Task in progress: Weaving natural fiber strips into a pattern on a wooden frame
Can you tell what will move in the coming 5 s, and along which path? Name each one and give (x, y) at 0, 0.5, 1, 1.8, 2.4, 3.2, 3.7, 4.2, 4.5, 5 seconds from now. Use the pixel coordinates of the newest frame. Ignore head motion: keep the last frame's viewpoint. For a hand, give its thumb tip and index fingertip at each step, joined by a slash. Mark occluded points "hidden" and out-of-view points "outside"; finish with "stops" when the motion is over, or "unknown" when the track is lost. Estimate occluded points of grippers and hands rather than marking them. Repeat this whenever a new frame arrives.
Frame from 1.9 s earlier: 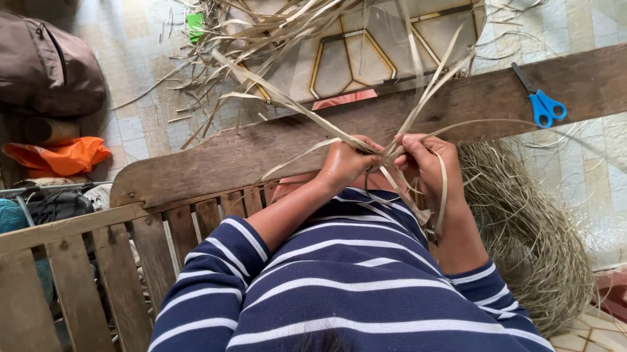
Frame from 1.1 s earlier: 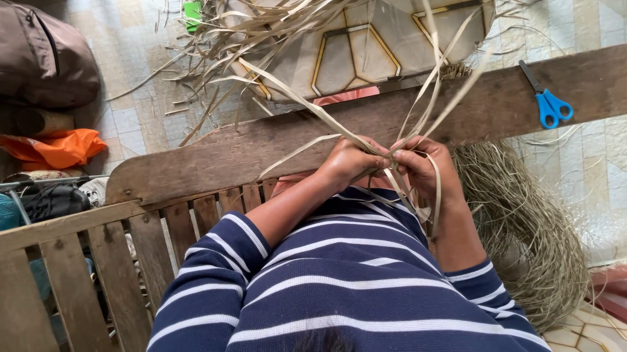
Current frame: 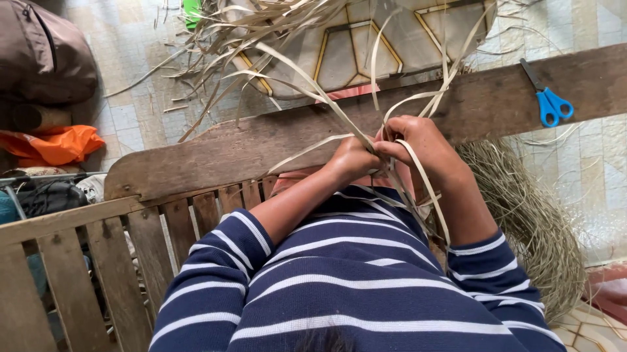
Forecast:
woven bunch of fiber strips: (382, 153) (382, 151) (379, 136) (372, 135) (374, 134) (371, 133) (376, 132) (379, 134) stops
left hand: (385, 166)/(386, 156) (392, 162)/(390, 156) (377, 138)/(377, 127) (379, 140)/(379, 129) (377, 138)/(376, 128) (365, 136)/(365, 124) (369, 133)/(376, 124) (356, 143)/(385, 122) (368, 144)/(376, 142) (370, 144)/(378, 142)
right hand: (373, 147)/(389, 147) (375, 152)/(380, 150) (381, 144)/(389, 140) (373, 136)/(377, 130) (368, 143)/(375, 137) (377, 126)/(381, 126) (370, 136)/(374, 125) (381, 132)/(384, 132) stops

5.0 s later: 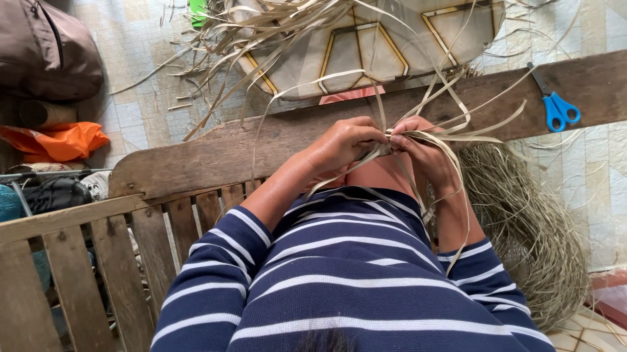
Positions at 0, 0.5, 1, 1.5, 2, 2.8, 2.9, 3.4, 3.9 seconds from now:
woven bunch of fiber strips: (388, 137) (391, 140) (387, 138) (394, 130) (401, 159) (432, 137) (452, 138) (358, 161) (358, 160)
left hand: (377, 145)/(386, 143) (386, 143)/(388, 142) (386, 145)/(381, 136) (367, 147)/(369, 128) (415, 150)/(429, 130) (359, 152)/(376, 133) (303, 132)/(288, 157) (347, 182)/(371, 103) (374, 185)/(374, 136)
right hand: (391, 133)/(394, 132) (393, 138)/(396, 137) (385, 138)/(389, 134) (392, 135)/(394, 131) (410, 175)/(403, 163) (445, 136)/(445, 133) (463, 136)/(460, 131) (361, 162)/(360, 156) (360, 157)/(357, 151)

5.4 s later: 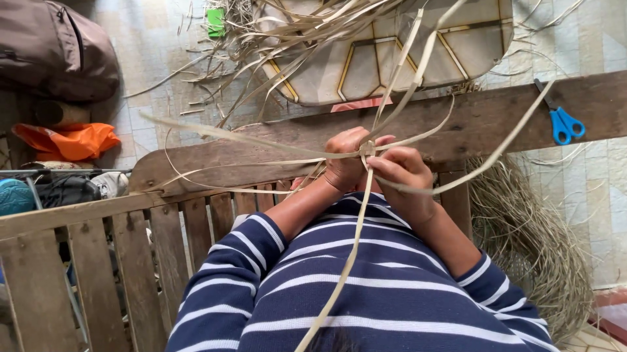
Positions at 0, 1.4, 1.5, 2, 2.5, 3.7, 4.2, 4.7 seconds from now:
woven bunch of fiber strips: (367, 150) (369, 156) (369, 155) (366, 155) (364, 153) (369, 166) stops
left hand: (392, 147)/(368, 153) (381, 151)/(371, 161) (380, 151)/(373, 160) (390, 146)/(367, 163) (380, 143)/(365, 154) (384, 150)/(365, 166) (380, 160)/(362, 167) (378, 157)/(365, 169)
right hand: (366, 163)/(364, 159) (378, 156)/(378, 157) (375, 155)/(375, 158) (382, 191)/(395, 148) (361, 171)/(384, 139) (392, 154)/(393, 144) (380, 153)/(385, 151) (374, 164)/(372, 152)

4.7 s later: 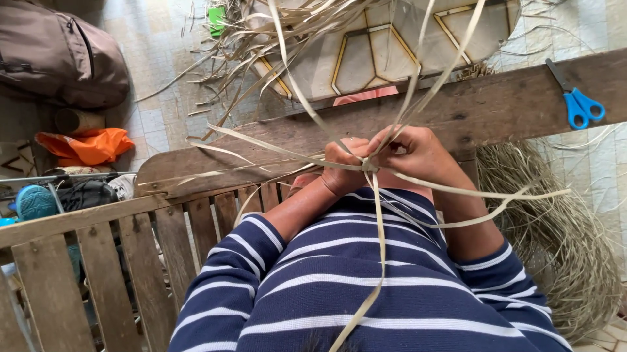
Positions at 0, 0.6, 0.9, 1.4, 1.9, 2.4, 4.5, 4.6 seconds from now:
woven bunch of fiber strips: (370, 164) (371, 169) (376, 164) (372, 150) (378, 144) (392, 148) (442, 98) (440, 98)
left hand: (376, 153)/(363, 166) (382, 158)/(368, 170) (383, 151)/(369, 164) (383, 146)/(372, 141) (382, 143)/(375, 135) (380, 158)/(381, 149) unknown
right hand: (370, 161)/(368, 149) (377, 164)/(372, 150) (379, 155)/(375, 147) (346, 183)/(352, 129) (427, 82)/(401, 87) (479, 93)/(440, 103) (431, 100)/(426, 106) (429, 101)/(424, 105)

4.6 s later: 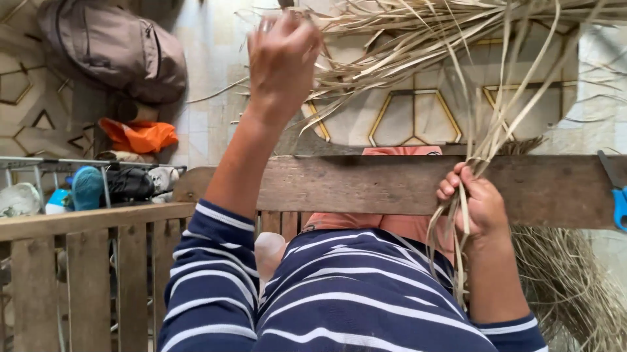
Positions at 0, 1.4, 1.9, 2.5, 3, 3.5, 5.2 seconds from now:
woven bunch of fiber strips: (474, 168) (473, 152) (473, 153) (456, 173) (472, 183) stops
single long fiber strip: hidden hidden hidden hidden (217, 223) (183, 227) (269, 293)
loose pile of flat fiber strips: (421, 37) (421, 37) (411, 66) (397, 98) (409, 66) stops
left hand: (307, 41)/(312, 47) (294, 53)/(275, 23) (314, 153)/(291, 89) (247, 246)/(251, 194) (196, 230)/(208, 213) (248, 210)/(252, 217) (114, 277)/(93, 231)
right hand: (462, 167)/(457, 170) (462, 165)/(482, 143) (462, 169)/(481, 145) (452, 194)/(468, 164) (446, 210)/(492, 178) (466, 219)/(481, 205) (349, 287)/(339, 284)

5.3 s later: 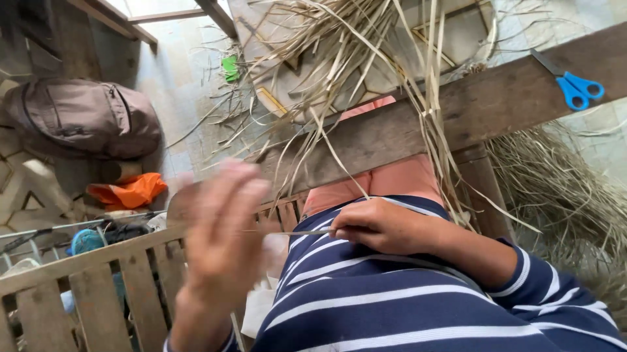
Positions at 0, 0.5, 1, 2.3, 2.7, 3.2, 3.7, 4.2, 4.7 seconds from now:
single long fiber strip: (294, 233) (454, 177) (440, 155) (412, 161) (423, 154) (479, 97) (439, 114) (405, 139) (418, 119)
left hand: (265, 227)/(246, 194) (333, 188)/(339, 180) (362, 181)/(359, 181) (333, 63)/(342, 67) (330, 41)/(338, 34) (455, 107)/(477, 92) (422, 119)/(420, 123) (427, 139)/(428, 142) (416, 127)/(417, 124)
right hand: (341, 235)/(336, 237) (578, 168)/(574, 154) (409, 190)/(404, 180) (543, 281)/(527, 285) (571, 284)/(552, 277) (473, 111)/(471, 107) (587, 85)/(575, 81) (437, 125)/(440, 114) (440, 124)/(436, 110)

